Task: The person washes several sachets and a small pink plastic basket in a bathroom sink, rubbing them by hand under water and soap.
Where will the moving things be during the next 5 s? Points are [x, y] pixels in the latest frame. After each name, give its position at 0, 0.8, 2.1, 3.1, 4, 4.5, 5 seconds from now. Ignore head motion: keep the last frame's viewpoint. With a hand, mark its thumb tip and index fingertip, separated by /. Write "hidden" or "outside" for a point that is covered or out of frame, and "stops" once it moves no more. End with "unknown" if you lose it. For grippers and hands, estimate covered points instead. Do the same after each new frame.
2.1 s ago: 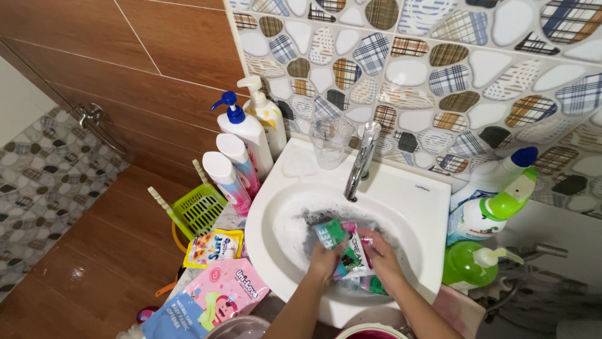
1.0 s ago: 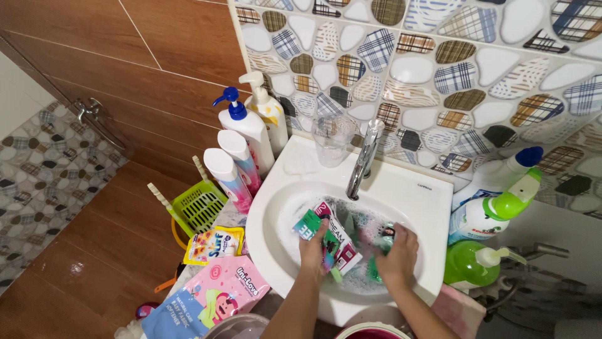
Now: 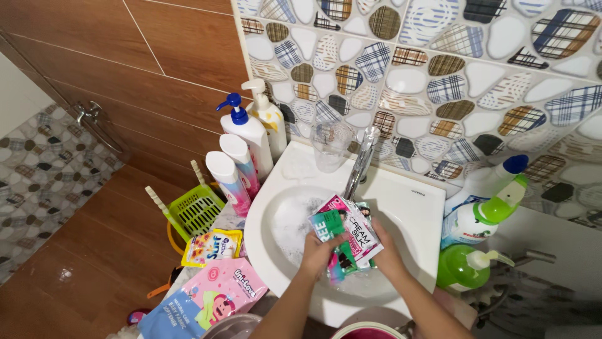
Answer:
bunch of green and pink sachets: [345, 236] [336, 241] [341, 239] [354, 225] [344, 222] stops
left hand: [348, 236]/[344, 220] [338, 234]/[334, 229] [340, 212]/[339, 213] [343, 218]/[338, 210] [338, 244]/[326, 183] [340, 221]/[317, 182] [330, 206]/[316, 198]
right hand: [364, 236]/[366, 218] [353, 155]/[382, 145] [341, 202]/[348, 211] [361, 227]/[364, 213] [360, 219]/[354, 221] [359, 228]/[358, 243] [370, 207]/[355, 213]

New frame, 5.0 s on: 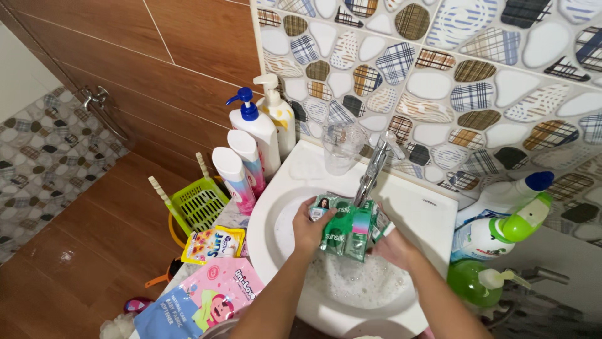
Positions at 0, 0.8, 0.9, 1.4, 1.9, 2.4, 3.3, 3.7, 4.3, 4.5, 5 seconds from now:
bunch of green and pink sachets: [349, 227] [346, 227] [336, 223] [339, 223] [361, 234] [351, 236] [346, 223] [317, 220] [339, 233] [344, 240] [344, 249]
left hand: [335, 211]/[321, 201] [336, 212]/[338, 209] [325, 208]/[332, 210] [332, 220]/[328, 205] [357, 207]/[362, 214] [345, 218]/[346, 213] [332, 206]/[339, 212] [298, 217]/[295, 199] [298, 228]/[307, 229] [288, 237]/[297, 236] [302, 227]/[332, 223]
right hand: [377, 214]/[360, 218] [355, 215]/[345, 219] [345, 208]/[341, 213] [357, 206]/[361, 210] [375, 229]/[369, 229] [384, 226]/[368, 227] [370, 206]/[358, 207] [330, 208]/[346, 195] [359, 235]/[368, 228] [371, 242]/[381, 233] [353, 267]/[367, 243]

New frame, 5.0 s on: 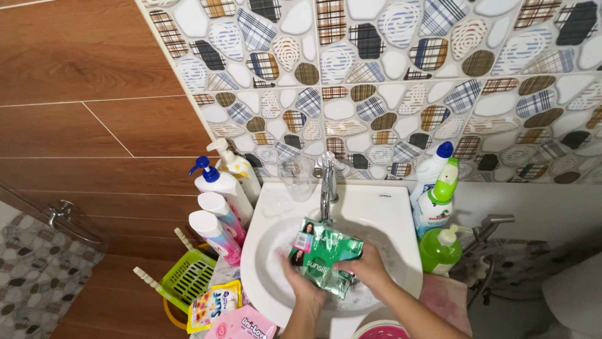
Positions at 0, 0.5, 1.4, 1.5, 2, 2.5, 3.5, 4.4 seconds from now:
bunch of green and pink sachets: [325, 257] [328, 261] [315, 231] [317, 225] [351, 168] [346, 261] [324, 262] [294, 260]
left hand: [284, 251]/[308, 239] [321, 246]/[326, 242] [333, 266]/[337, 254] [333, 276]/[337, 261] [322, 274]/[331, 276] [335, 263]/[330, 255] [318, 252]/[319, 250] [284, 255]/[287, 252]
right hand: [336, 269]/[342, 246] [332, 263]/[328, 226] [325, 237]/[326, 216] [324, 231]/[327, 210] [346, 203]/[362, 188] [356, 253]/[359, 244] [352, 230]/[341, 224] [322, 217]/[319, 222]

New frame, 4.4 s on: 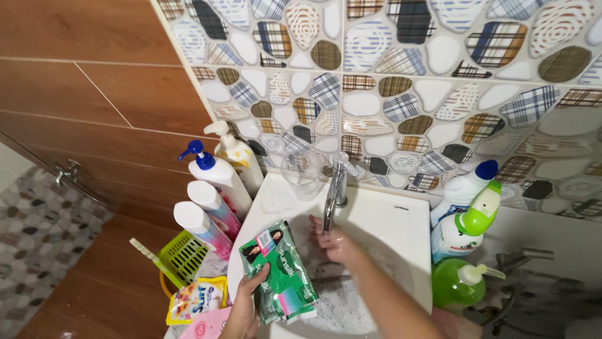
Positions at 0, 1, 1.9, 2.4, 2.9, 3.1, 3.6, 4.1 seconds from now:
bunch of green and pink sachets: [278, 273] [294, 269] [272, 270] [276, 275] [316, 248] [373, 226] [400, 193] [408, 209]
left hand: [267, 267]/[272, 262] [279, 261]/[283, 260] [258, 264]/[263, 256] [260, 269]/[265, 261] [309, 247]/[304, 229] [360, 225]/[347, 201] [380, 222]/[362, 198] [375, 250]/[378, 248]
right hand: [319, 219]/[315, 225] [350, 221]/[357, 201] [299, 219]/[297, 227] [297, 218]/[313, 231] [336, 259]/[332, 242] [389, 254]/[376, 231] [394, 211]/[397, 198] [411, 218]/[396, 215]

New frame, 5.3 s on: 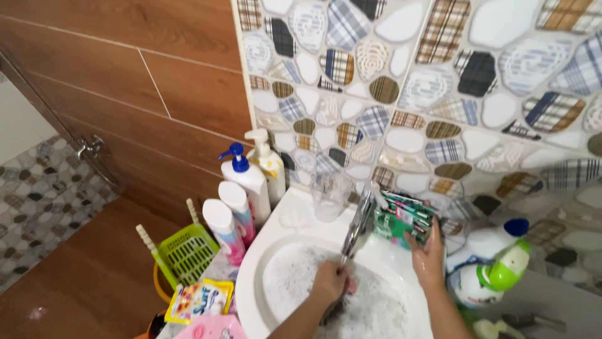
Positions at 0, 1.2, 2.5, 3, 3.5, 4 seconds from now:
bunch of green and pink sachets: [404, 219] [387, 226] [394, 248] stops
pink plastic basket with white rim: hidden hidden hidden outside outside [290, 289]
left hand: [347, 269]/[349, 276] [353, 270]/[354, 273] [318, 313]/[323, 308] outside outside [273, 262]/[273, 258]
right hand: [403, 234]/[426, 209] [391, 228]/[389, 208] [333, 303]/[329, 296] [348, 292]/[342, 283] [374, 275]/[369, 269] [361, 282]/[361, 264]

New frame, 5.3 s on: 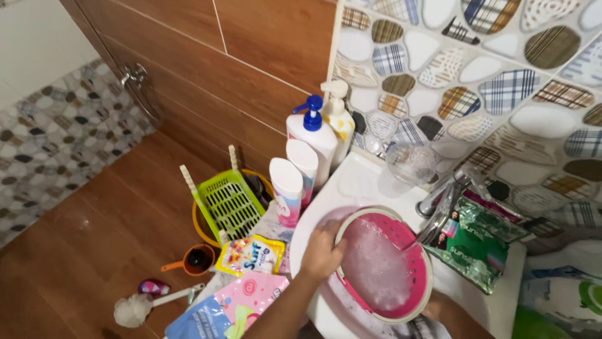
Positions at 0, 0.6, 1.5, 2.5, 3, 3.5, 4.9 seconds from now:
dark gray scrub brush: [420, 328] [420, 328] [420, 328] [420, 328] [420, 328] [405, 323] [357, 303]
left hand: [343, 240]/[344, 223] [340, 240]/[344, 222] [337, 246]/[338, 229] [326, 242]/[329, 227] [330, 247]/[329, 224] [330, 243]/[332, 217] [340, 250]/[344, 233]
right hand: [393, 295]/[386, 286] [398, 303]/[394, 298] [376, 275]/[374, 265] [381, 272]/[380, 260] [380, 279]/[380, 266] [380, 261]/[387, 252] [413, 268]/[408, 250]

